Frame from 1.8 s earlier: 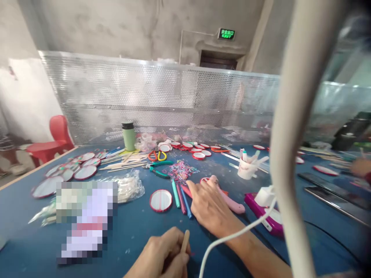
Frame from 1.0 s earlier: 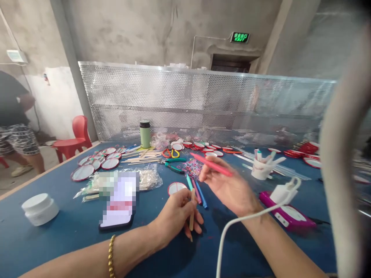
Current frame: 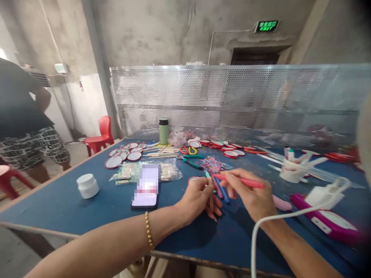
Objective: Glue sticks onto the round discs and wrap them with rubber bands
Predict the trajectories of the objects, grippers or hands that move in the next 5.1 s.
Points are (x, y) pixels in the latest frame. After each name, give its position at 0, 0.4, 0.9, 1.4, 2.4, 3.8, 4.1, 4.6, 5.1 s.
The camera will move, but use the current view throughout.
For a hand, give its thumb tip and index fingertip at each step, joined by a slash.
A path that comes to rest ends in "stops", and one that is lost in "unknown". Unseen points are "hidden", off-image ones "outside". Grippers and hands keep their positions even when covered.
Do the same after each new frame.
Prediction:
coral pink pen-shaped tool: (239, 181) (239, 183) (236, 186) (237, 188) stops
left hand: (218, 184)/(217, 191) (219, 185)/(215, 191) (219, 184)/(216, 192) (219, 186)/(216, 193) (221, 191)/(216, 195) stops
right hand: (225, 174)/(222, 179) (226, 175)/(220, 176) (223, 176)/(220, 181) (224, 179)/(222, 188) stops

